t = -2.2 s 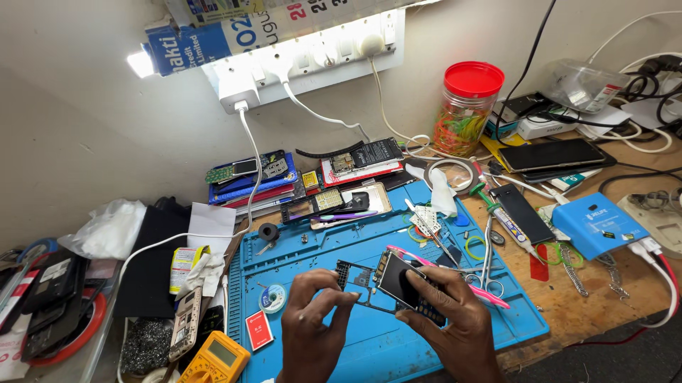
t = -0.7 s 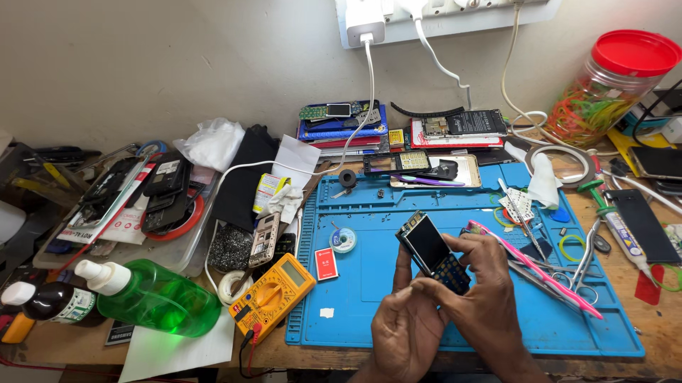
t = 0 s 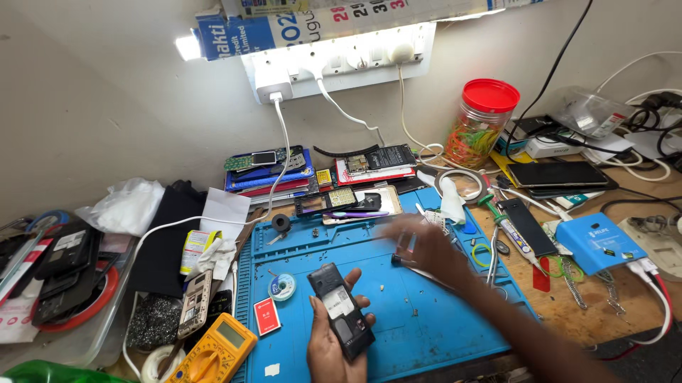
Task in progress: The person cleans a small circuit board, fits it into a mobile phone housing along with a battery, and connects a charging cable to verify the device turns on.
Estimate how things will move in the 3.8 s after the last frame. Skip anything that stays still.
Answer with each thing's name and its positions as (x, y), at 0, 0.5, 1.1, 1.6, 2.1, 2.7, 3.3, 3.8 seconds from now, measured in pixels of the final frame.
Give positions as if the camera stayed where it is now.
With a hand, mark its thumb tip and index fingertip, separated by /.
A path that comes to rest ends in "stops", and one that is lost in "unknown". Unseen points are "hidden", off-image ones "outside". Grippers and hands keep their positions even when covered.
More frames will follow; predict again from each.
phone circuit board with screen: (339, 309) (315, 258) (333, 225) (341, 228) (343, 233) (346, 234) stops
black phone housing: (340, 312) (317, 261) (333, 229) (343, 231) (345, 236) (347, 238) (347, 240) (343, 241)
black phone battery: hidden (423, 166) (420, 164) (410, 183) (357, 211) (350, 242) (347, 249) (344, 250)
left hand: (310, 302)/(334, 273) (287, 251)/(316, 234) (308, 215)/(336, 206) (316, 220)/(350, 213) (316, 224)/(351, 220) (318, 226)/(358, 218) (320, 225)/(356, 219) (317, 227)/(350, 219)
right hand: (391, 254)/(381, 234) (410, 179)/(424, 164) (436, 164)/(431, 155) (426, 191)/(417, 178) (381, 220)/(362, 194) (369, 236)/(353, 214) (358, 245)/(343, 224) (348, 255)/(341, 219)

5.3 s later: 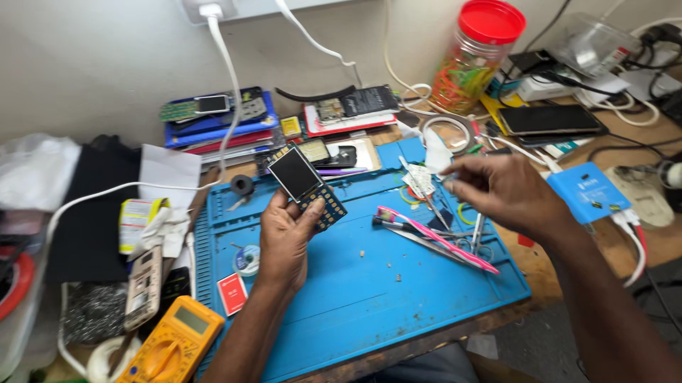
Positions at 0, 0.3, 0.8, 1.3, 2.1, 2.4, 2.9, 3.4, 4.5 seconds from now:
phone circuit board with screen: (306, 186) (323, 191) (329, 198) (322, 216) outside (488, 216) (490, 303) (473, 284) (302, 209)
red charging cable: (643, 243) (643, 243) (643, 243) (643, 243) outside (539, 372) outside (590, 365) (412, 319)
left hand: (319, 202)/(311, 183) (336, 207)/(331, 186) (342, 211)/(338, 189) (328, 228)/(330, 204) outside (486, 245)/(498, 219) (493, 321)/(498, 294) (478, 302)/(480, 277) (302, 211)/(315, 211)
right hand: (452, 189)/(448, 176) (472, 229)/(472, 219) (478, 237)/(470, 222) (614, 342)/(599, 343) (674, 379)/(638, 369) outside outside (590, 337)/(581, 322) (340, 241)/(335, 244)

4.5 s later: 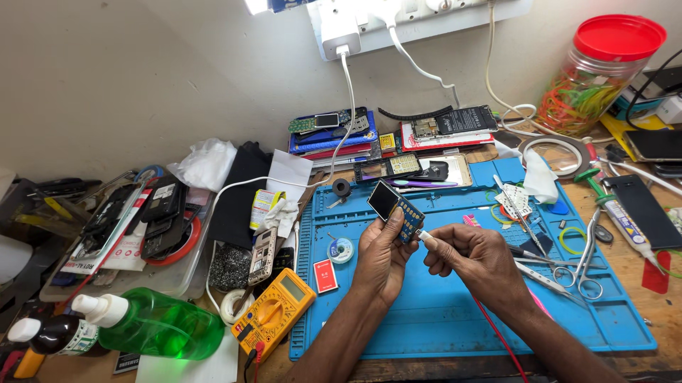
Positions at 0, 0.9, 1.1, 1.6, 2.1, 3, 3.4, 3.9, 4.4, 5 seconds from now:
phone circuit board with screen: (395, 210) (394, 213) (392, 213) (386, 211) (388, 210) (427, 177) (412, 172) (416, 178) (394, 180) (407, 182)
red charging cable: (496, 332) (506, 356) (506, 357) (509, 363) (509, 364) (471, 312) (456, 304) (450, 297) (436, 290) (433, 275)
left hand: (395, 211)/(406, 213) (395, 213)/(404, 214) (395, 213)/(401, 214) (398, 217)/(396, 210) (404, 218)/(398, 209) (431, 201)/(431, 196) (415, 193)/(414, 194) (417, 197)/(416, 199) (399, 196)/(399, 193) (409, 199)/(412, 190)
right hand: (428, 242)/(422, 246) (432, 252)/(432, 236) (432, 252)/(432, 236) (432, 254)/(431, 238) (432, 253)/(433, 238) (437, 200)/(439, 203) (420, 192)/(429, 201) (421, 197)/(433, 205) (440, 224)/(439, 216) (474, 176)/(472, 169)

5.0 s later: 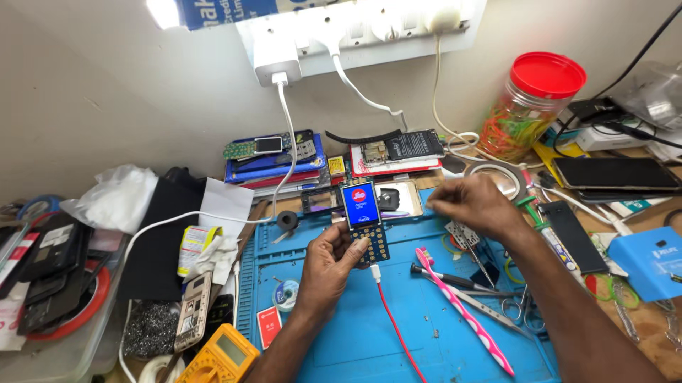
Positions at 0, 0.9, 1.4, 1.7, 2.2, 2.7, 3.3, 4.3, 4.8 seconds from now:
red charging cable: (397, 333) (404, 336) (415, 354) (425, 358) (421, 358) (423, 364) (405, 335) (398, 328) (398, 331)
metal tweezers: (488, 310) (488, 310) (488, 310) (488, 310) (488, 310) (482, 285) (466, 170) (439, 247) (430, 250)
right hand: (431, 207)/(429, 199) (382, 239)/(390, 246) (383, 241)/(387, 245) (444, 202)/(441, 196) (519, 325)/(497, 291) (523, 286)/(507, 259) (476, 187)/(465, 153) (417, 249)/(411, 232) (412, 251)/(405, 237)

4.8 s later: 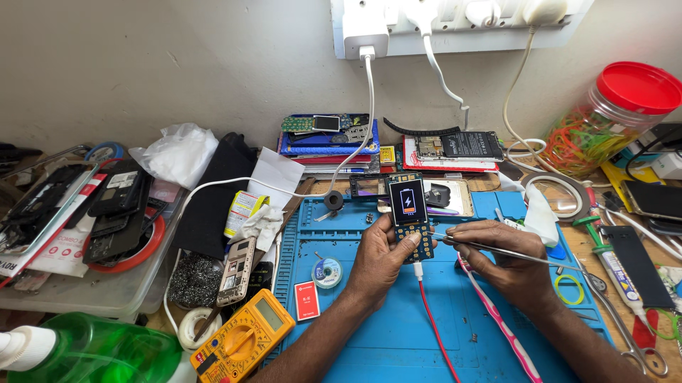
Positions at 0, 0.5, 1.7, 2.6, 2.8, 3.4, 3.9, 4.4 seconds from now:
metal tweezers: (505, 251) (500, 239) (502, 234) stops

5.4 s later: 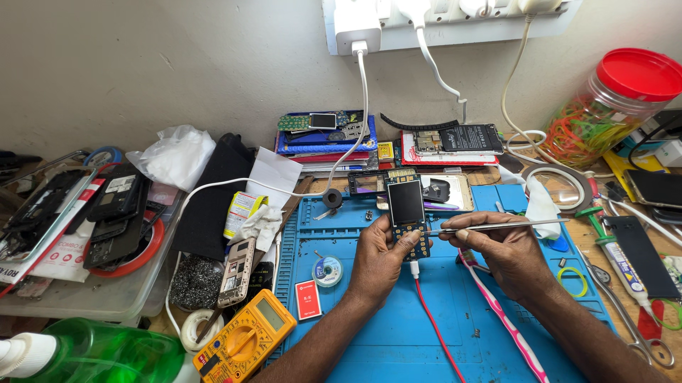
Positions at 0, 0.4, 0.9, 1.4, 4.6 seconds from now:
phone circuit board with screen: (408, 216) (408, 217) (393, 205) (416, 212) (412, 200)
red charging cable: (436, 329) (436, 327) (432, 332) (443, 338) (450, 323)
metal tweezers: (498, 226) (499, 224) (587, 173) (578, 259) (580, 267)
left hand: (417, 232)/(419, 224) (416, 231)/(419, 223) (401, 220)/(407, 210) (423, 226)/(429, 217) (404, 222)/(420, 198)
right hand: (459, 238)/(451, 229) (460, 236)/(450, 228) (563, 209)/(565, 179) (562, 230)/(568, 220) outside

